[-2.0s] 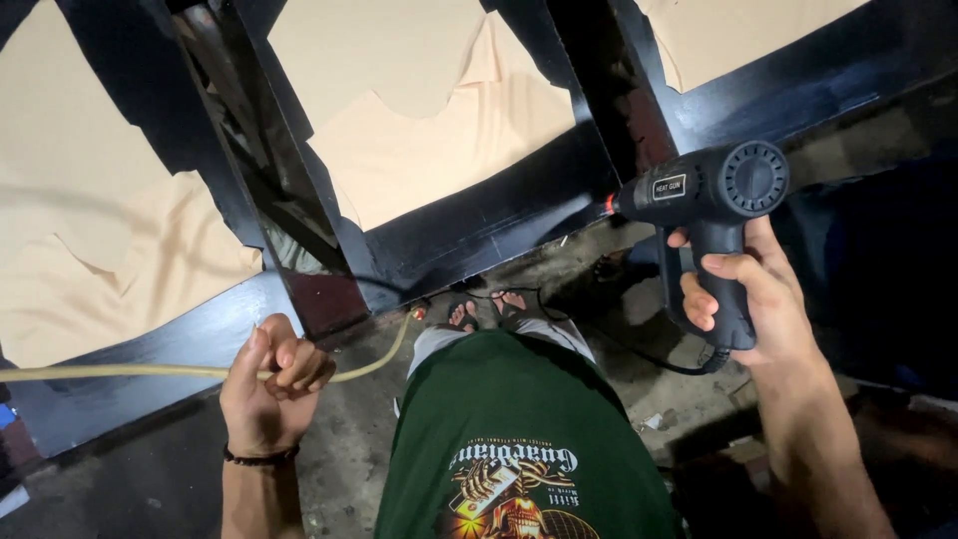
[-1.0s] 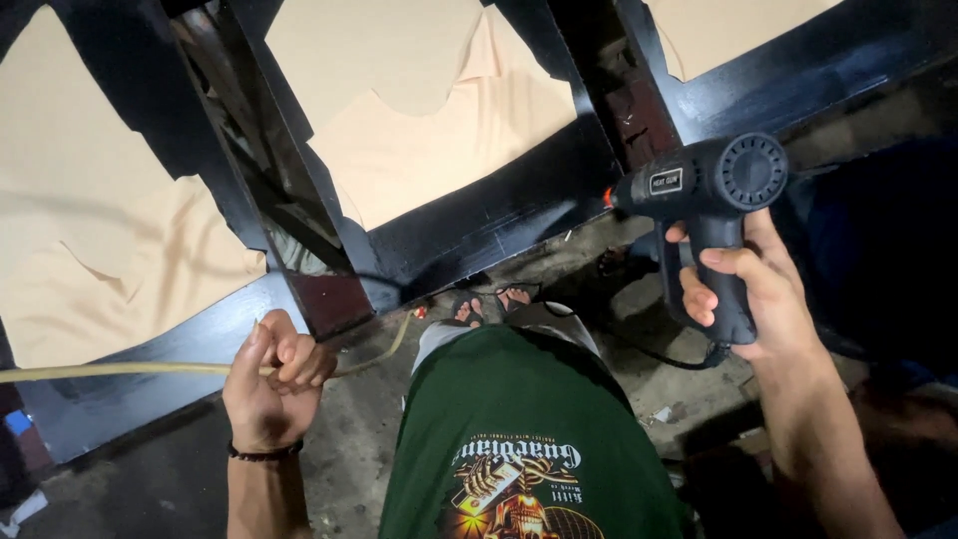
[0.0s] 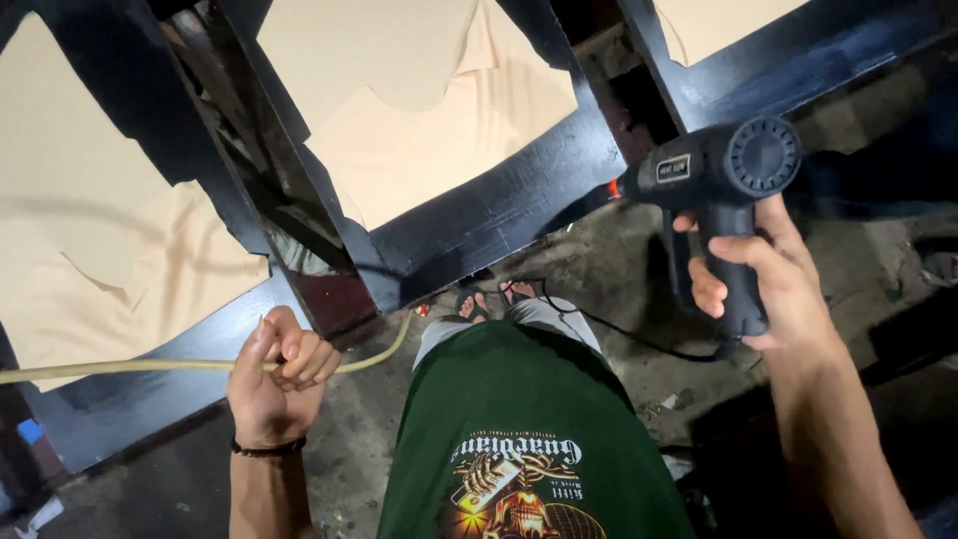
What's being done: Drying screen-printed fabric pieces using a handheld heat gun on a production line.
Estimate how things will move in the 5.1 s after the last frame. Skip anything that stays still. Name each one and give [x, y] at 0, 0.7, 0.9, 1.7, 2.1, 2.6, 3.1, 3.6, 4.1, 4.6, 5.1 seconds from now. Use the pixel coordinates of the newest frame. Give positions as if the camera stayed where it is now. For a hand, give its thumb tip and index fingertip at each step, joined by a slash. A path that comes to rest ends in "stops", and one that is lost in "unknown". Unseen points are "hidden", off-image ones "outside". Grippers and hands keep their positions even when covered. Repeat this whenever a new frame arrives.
black heat gun: [721, 192] [733, 188] [736, 200] outside outside [950, 64] outside outside outside outside outside
yellowish extension cord: [222, 365] [221, 370] [218, 371] [457, 404] [625, 341] [602, 278] [660, 236] [709, 222] [691, 233] [670, 236] [653, 258]
left hand: [267, 320]/[291, 359] [267, 328]/[290, 364] [262, 327]/[286, 365] [411, 397]/[459, 378] [629, 309]/[648, 316] [605, 243]/[621, 264] [629, 200]/[655, 221] [650, 194]/[673, 219] [630, 203]/[656, 225] [615, 211]/[634, 236] [592, 241]/[618, 257]
right hand: [715, 244]/[721, 180] [721, 244]/[740, 178] [733, 258]/[740, 194] outside outside outside/[943, 63] outside outside outside outside outside

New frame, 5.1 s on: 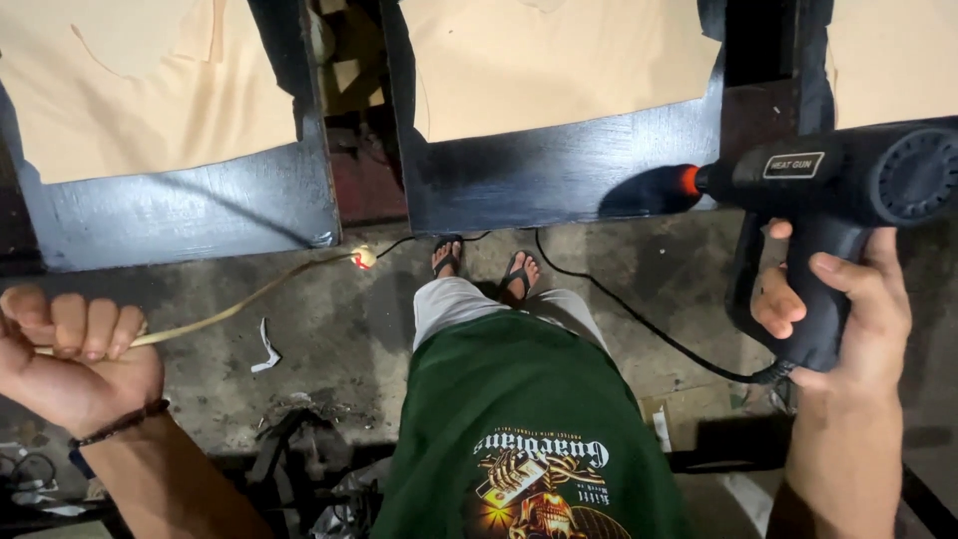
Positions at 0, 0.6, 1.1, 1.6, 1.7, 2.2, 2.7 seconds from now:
black heat gun: [831, 202] [755, 198] [678, 193] [615, 195] [603, 195] [536, 199] [472, 211]
yellowish extension cord: [157, 337] [150, 337] [135, 341] [122, 338] [118, 339] [97, 336] [86, 329]
left hand: [5, 312]/[47, 334] outside/[43, 330] outside/[35, 335] outside/[27, 332] outside/[23, 334] outside/[7, 329] outside
right hand: [815, 267]/[841, 195] [747, 259]/[767, 183] [676, 256]/[688, 185] [614, 259]/[624, 182] [604, 259]/[612, 178] [537, 263]/[544, 193] [472, 275]/[482, 206]

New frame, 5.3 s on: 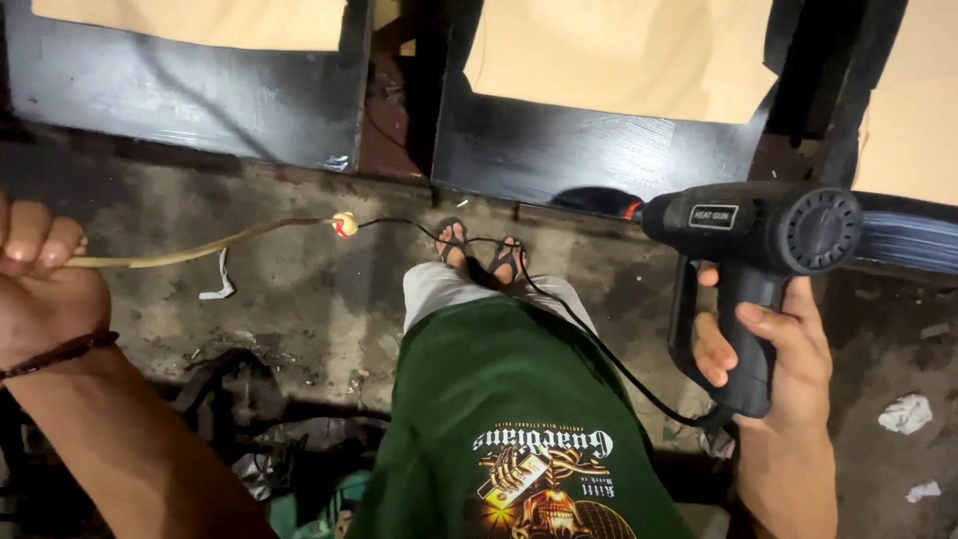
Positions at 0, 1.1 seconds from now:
black heat gun: [751, 252] [622, 224]
yellowish extension cord: [127, 262] [90, 255]
right hand: [740, 314]/[767, 233] [614, 288]/[628, 217]

